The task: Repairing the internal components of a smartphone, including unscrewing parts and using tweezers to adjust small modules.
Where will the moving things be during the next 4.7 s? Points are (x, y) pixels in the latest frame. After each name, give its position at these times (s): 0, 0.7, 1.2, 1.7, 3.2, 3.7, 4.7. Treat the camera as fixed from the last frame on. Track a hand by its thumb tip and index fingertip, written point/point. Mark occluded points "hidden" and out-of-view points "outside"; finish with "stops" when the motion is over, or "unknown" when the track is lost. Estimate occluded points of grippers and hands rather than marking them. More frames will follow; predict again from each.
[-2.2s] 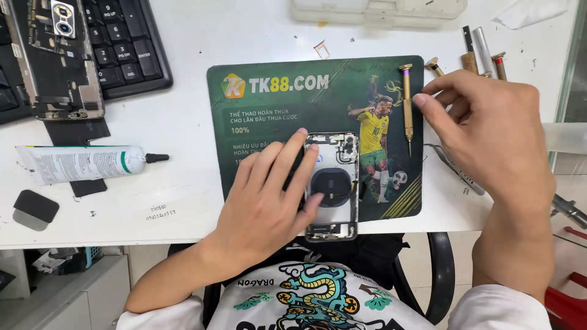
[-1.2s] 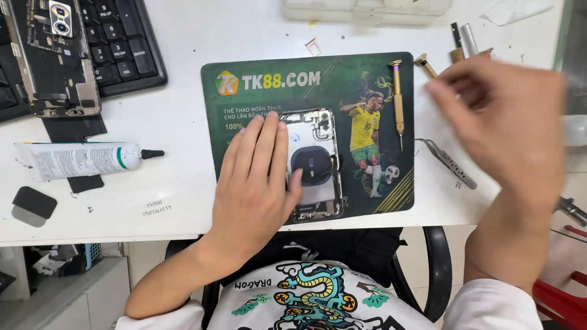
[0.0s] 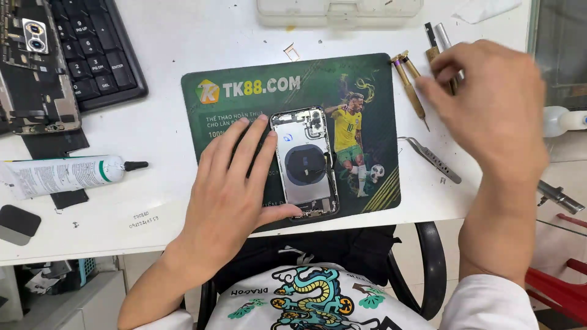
open smartphone rear housing: (305, 163) (302, 167) (302, 167) (302, 167) (292, 165) (293, 165) (304, 158)
gold screwdriver with black band: (417, 75) (406, 28) outside outside (342, 114) (341, 118) (295, 84)
left hand: (304, 212)/(271, 135) (306, 184)/(273, 146) (301, 188)/(270, 155) (293, 176)/(272, 153) (286, 171)/(284, 166) (286, 172)/(287, 167) (280, 140)/(269, 122)

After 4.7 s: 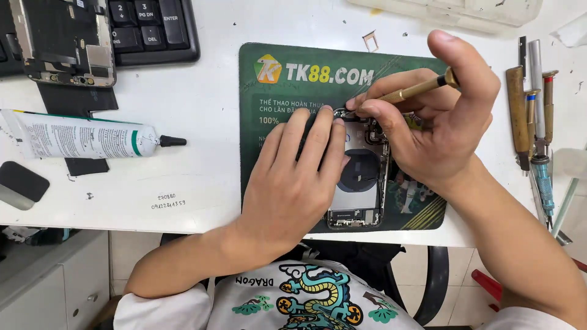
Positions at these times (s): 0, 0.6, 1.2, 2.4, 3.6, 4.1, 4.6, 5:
gold screwdriver with black band: (402, 94) (395, 98) (389, 108) (383, 110) (381, 116) (379, 117) (376, 119) (373, 125)
left hand: (348, 148)/(336, 125) (343, 143)/(336, 124) (349, 149)/(336, 126) (345, 146)/(338, 118) (309, 97)/(289, 118) (323, 116)/(295, 121) (322, 110)/(294, 119) (322, 110)/(290, 123)
right hand: (372, 101)/(436, 49) (369, 104)/(426, 54) (363, 120)/(416, 72) (373, 110)/(403, 72) (372, 113)/(400, 79) (368, 111)/(394, 80) (371, 116)/(392, 85) (373, 126)/(387, 93)

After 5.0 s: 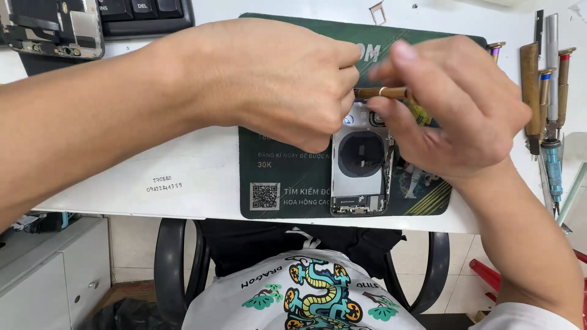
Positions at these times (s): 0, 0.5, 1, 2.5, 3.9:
open smartphone rear housing: (360, 154) (362, 154) (362, 155) (352, 168) (353, 186)
gold screwdriver with black band: (381, 93) (384, 91) (387, 87) (472, 70) (421, 135)
left hand: (323, 84)/(289, 98) (328, 85)/(299, 95) (323, 84)/(290, 100) (338, 180)/(326, 145) (333, 171)/(341, 134)
right hand: (380, 95)/(398, 53) (412, 84)/(406, 43) (399, 84)/(409, 36) (494, 61)/outside (388, 142)/(381, 141)

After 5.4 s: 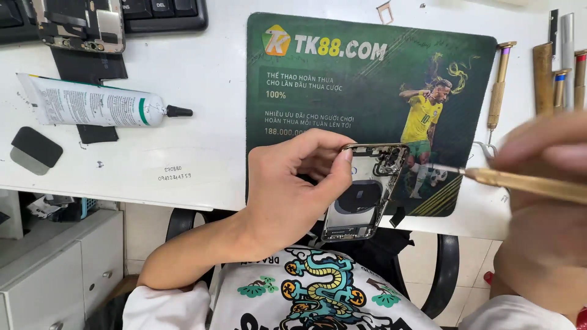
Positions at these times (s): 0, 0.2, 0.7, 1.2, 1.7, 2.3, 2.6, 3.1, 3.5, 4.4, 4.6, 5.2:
open smartphone rear housing: (364, 192) (365, 194) (361, 193) (362, 193) (362, 194) (358, 196) (359, 196) (357, 196) (356, 198) (354, 202) (353, 204) (365, 195)
gold screwdriver with black band: (523, 184) (489, 166) (425, 183) (419, 184) (399, 191) (408, 194) (410, 194) (402, 196) (402, 192) (394, 216) (395, 221) (514, 106)
right hand: (537, 159)/(464, 168) (461, 167)/(451, 143) (437, 181)/(384, 161) (395, 190)/(379, 162) (391, 205)/(417, 208) (397, 199)/(445, 223) (399, 199)/(447, 223) (390, 208)/(426, 232) (406, 212)/(441, 220) (383, 234)/(401, 275) (384, 244)/(403, 280) outside/(538, 88)

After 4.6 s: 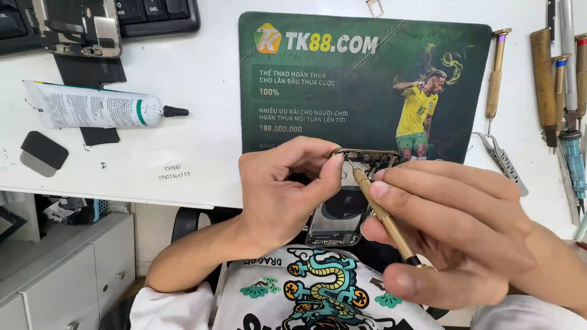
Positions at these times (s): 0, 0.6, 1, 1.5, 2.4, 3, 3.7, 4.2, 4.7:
open smartphone rear housing: (345, 198) (356, 188) (354, 189) (357, 184) (345, 159) (353, 173) (352, 170) (345, 165) (348, 166)
gold screwdriver with black band: (381, 212) (506, 95) (479, 178) (515, 99) (545, 69) (523, 79) (520, 79) (513, 80) (513, 80)
left hand: (340, 158)/(339, 156) (336, 154)/(341, 148) (337, 153)/(340, 150) (335, 147)/(339, 136) (341, 249)/(348, 170) (349, 258)/(334, 194) (350, 254)/(330, 189) (345, 244)/(338, 183) (363, 185)/(331, 122)
right hand: (372, 235)/(386, 269) (582, 70)/(530, 76) (473, 163)/(579, 191) (579, 95)/(535, 81) outside/(535, 59) (579, 60)/(529, 66) (568, 58)/(520, 67) (552, 63)/(505, 70) (550, 62)/(516, 64)

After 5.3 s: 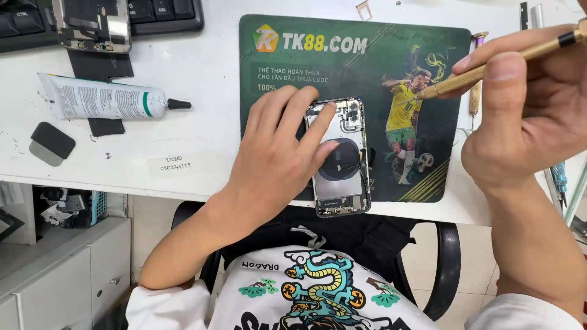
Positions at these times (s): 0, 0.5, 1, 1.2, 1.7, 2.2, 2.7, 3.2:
gold screwdriver with black band: (486, 71) (482, 69) (411, 89) (403, 87) (397, 87) (400, 86) (434, 68) (431, 65)
left hand: (335, 135)/(328, 106) (331, 144)/(328, 107) (332, 143)/(323, 108) (332, 144)/(323, 108) (331, 145)/(321, 108) (330, 144)/(322, 109) (332, 235)/(332, 160) (342, 245)/(329, 159)
right hand: (511, 51)/(506, 45) (512, 49)/(543, 3) (421, 84)/(462, 33) (411, 80)/(447, 31) (401, 84)/(432, 33) (407, 77)/(440, 29) (451, 52)/outside (453, 46)/outside

